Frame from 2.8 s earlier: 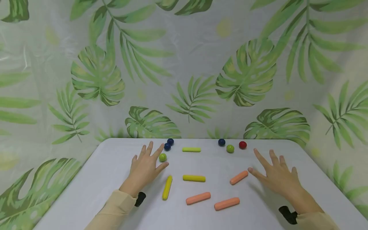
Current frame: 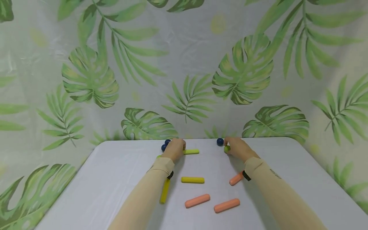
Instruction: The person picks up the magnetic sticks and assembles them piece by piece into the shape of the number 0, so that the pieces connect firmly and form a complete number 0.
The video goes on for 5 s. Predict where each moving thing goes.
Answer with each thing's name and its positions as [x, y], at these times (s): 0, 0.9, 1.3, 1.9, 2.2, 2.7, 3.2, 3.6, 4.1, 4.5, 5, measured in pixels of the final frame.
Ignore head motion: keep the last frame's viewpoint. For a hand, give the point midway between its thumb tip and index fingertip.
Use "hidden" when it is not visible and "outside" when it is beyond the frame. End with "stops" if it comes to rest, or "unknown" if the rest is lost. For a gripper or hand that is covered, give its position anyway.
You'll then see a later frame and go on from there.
light green magnetic stick: [190, 151] [192, 152] [196, 152] [199, 153] stops
green magnetic ball: [227, 149] [228, 152] [222, 152] [216, 153] stops
left hand: [185, 150] [187, 152] [190, 153] [194, 153] [196, 152] [198, 152] [198, 151] [198, 150] [185, 147] [169, 146] [165, 153]
right hand: [228, 149] [229, 152] [223, 152] [217, 153] stops

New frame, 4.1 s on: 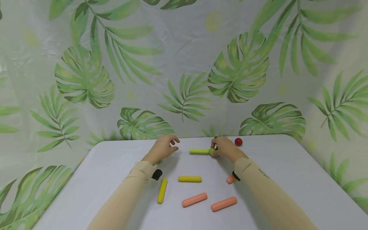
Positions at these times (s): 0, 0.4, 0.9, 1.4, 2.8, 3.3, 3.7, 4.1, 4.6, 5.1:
green magnetic ball: [157, 158] [157, 158] [157, 158] [157, 159] [156, 159] [157, 160] [166, 156] [172, 153] [177, 152] [182, 151]
left hand: [182, 146] [166, 145] [162, 152] [163, 156] [162, 159] [163, 159] [171, 155] [177, 153] [182, 152] [186, 150]

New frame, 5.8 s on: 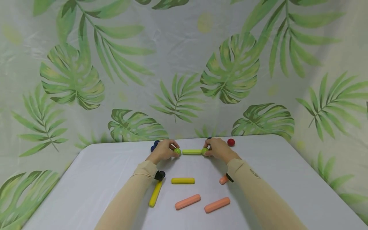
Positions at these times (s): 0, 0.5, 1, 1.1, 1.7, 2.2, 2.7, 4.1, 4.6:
left hand: [182, 152] [183, 152] [183, 151] [182, 151] [179, 150] [173, 152] [164, 169] [158, 193] [157, 188]
right hand: [207, 152] [207, 152] [206, 151] [205, 151] [204, 149] [195, 149] [182, 151] [179, 150] [179, 149]

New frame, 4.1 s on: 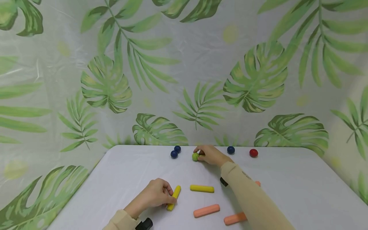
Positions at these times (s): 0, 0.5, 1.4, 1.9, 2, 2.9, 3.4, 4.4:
yellow magnetic stick: [174, 198] [174, 192] [190, 169] [192, 166] stops
left hand: [177, 198] [176, 192] [192, 170] [194, 167] [195, 167] [195, 166] [188, 158] [177, 151]

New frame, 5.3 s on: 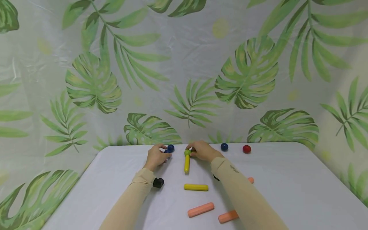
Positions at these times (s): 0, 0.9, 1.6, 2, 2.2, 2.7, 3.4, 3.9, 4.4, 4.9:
dark blue magnetic ball: [167, 153] [169, 155] [174, 163] [176, 170] [177, 173] [182, 176] [184, 174] stops
left hand: [172, 151] [173, 154] [178, 163] [179, 170] [181, 173] [184, 176] [187, 174] stops
right hand: [191, 152] [190, 151] [190, 150] [190, 150] [190, 150] [190, 150] [190, 150] [190, 150] [198, 154] [199, 179]

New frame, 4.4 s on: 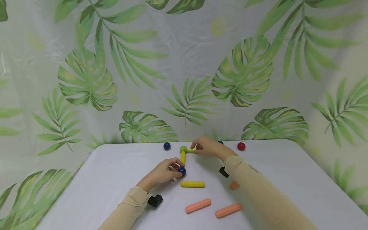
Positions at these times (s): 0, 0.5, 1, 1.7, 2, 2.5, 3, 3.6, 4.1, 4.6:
yellow magnetic stick: [193, 184] [193, 184] [193, 184] [192, 181] [190, 181] [186, 183] [184, 185] [183, 185] stops
right hand: [195, 151] [196, 177] [194, 184] [195, 183] [192, 181] [188, 183] [185, 185] stops

